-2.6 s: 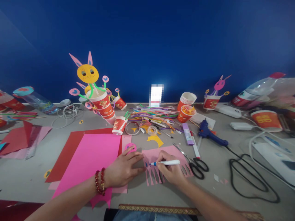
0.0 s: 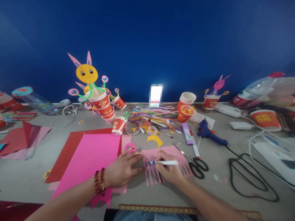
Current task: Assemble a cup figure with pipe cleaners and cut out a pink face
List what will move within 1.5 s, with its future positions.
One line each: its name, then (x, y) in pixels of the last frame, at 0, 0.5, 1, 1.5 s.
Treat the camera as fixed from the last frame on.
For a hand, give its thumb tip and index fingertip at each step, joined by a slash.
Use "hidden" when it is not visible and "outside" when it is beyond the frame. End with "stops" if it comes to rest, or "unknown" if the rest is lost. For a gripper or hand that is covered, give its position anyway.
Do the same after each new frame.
right hand: (157, 162)/(160, 166) (157, 162)/(160, 166) (158, 163)/(160, 167) (160, 156)/(161, 161)

